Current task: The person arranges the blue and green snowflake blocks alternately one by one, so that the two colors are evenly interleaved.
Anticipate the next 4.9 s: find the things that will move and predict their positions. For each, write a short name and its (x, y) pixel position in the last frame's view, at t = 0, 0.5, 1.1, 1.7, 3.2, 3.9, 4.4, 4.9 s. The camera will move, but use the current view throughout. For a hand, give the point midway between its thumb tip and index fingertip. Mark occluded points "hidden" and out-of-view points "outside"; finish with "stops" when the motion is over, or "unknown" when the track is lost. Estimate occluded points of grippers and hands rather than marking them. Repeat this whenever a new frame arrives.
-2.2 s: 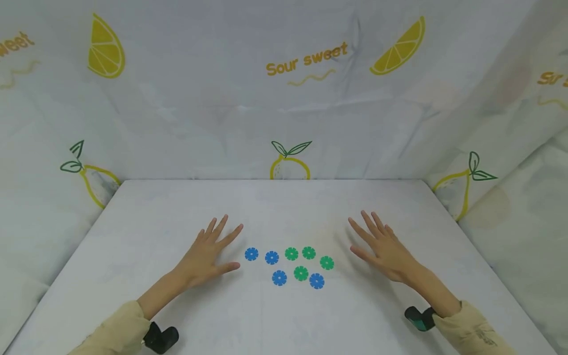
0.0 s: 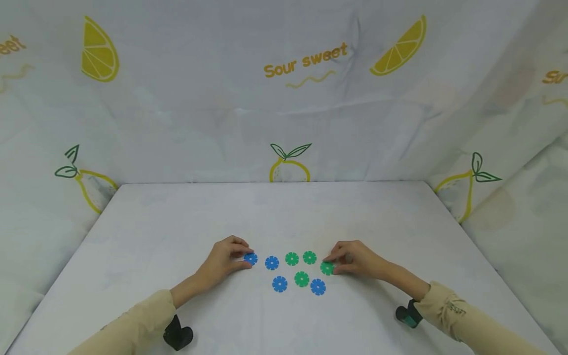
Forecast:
blue snowflake block: (251, 259) (251, 257) (250, 247) (234, 222) (228, 215) stops
green snowflake block: (328, 268) (328, 268) (328, 268) (328, 268) (328, 268) (327, 269) (330, 266) (325, 246)
left hand: (259, 261) (258, 259) (257, 248) (239, 222) (233, 216) stops
right hand: (336, 269) (336, 270) (336, 270) (336, 270) (335, 271) (336, 270) (337, 269) (334, 247)

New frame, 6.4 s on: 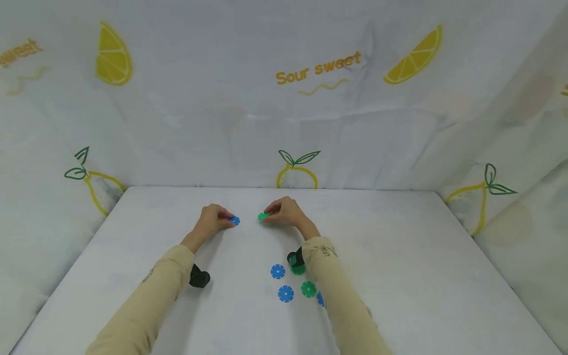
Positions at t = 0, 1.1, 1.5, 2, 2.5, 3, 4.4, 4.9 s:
green snowflake block: (264, 217) (252, 219) stops
left hand: (239, 222) (240, 223) (239, 222) (239, 222) (240, 221) (241, 219) (251, 222) (251, 222)
right hand: (271, 218) (260, 219) (256, 220) (253, 220) (253, 221) (253, 220) (300, 231) (315, 249)

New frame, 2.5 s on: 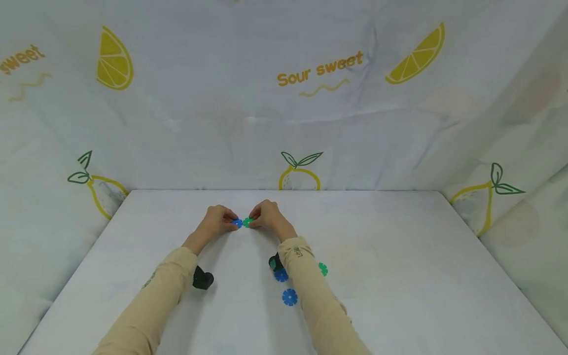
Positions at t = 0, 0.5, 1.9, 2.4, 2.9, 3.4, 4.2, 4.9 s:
left hand: (242, 224) (244, 222) (254, 224) stops
right hand: (256, 223) (256, 223) (303, 233) (319, 251) (329, 278) (337, 293) (335, 303) (336, 305)

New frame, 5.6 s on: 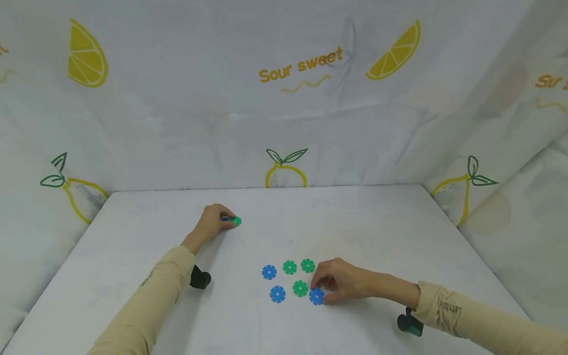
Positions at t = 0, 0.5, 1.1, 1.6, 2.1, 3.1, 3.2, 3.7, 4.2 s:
blue snowflake block: (317, 296) (317, 296) (314, 276) (302, 246) (285, 231) (260, 217) (258, 217) (252, 220) (249, 220)
right hand: (323, 299) (322, 299) (323, 278) (312, 248) (294, 233) (268, 218) (267, 219) (259, 220) (257, 220)

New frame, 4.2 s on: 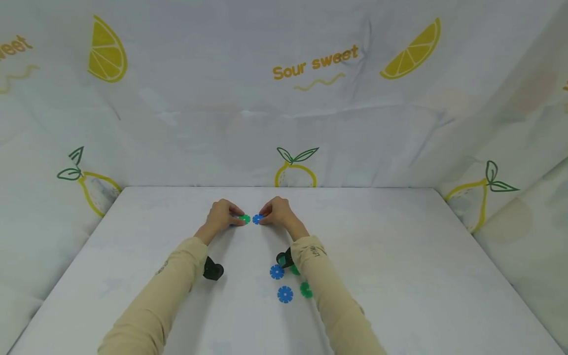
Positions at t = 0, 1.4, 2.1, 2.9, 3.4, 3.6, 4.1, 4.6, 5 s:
left hand: (249, 220) (256, 217) (263, 217) stops
right hand: (266, 219) (270, 214) (301, 227) (324, 251) (329, 257) (332, 260) (331, 264) (326, 267) (324, 270)

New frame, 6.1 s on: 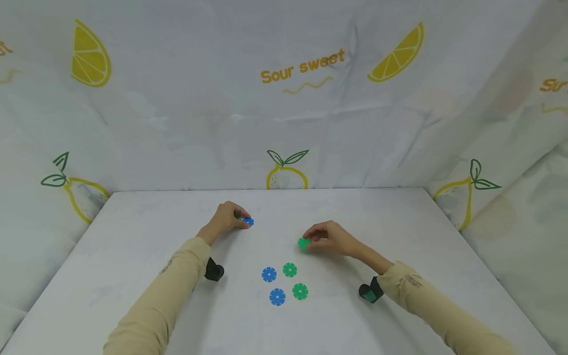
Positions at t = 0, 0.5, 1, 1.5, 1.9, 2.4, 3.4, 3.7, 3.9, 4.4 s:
green snowflake block: (304, 244) (291, 232) (275, 223) (264, 224) (261, 223) stops
right hand: (312, 244) (300, 232) (283, 223) (272, 223) (268, 222) (268, 222) (268, 222) (268, 222) (268, 223) (280, 216)

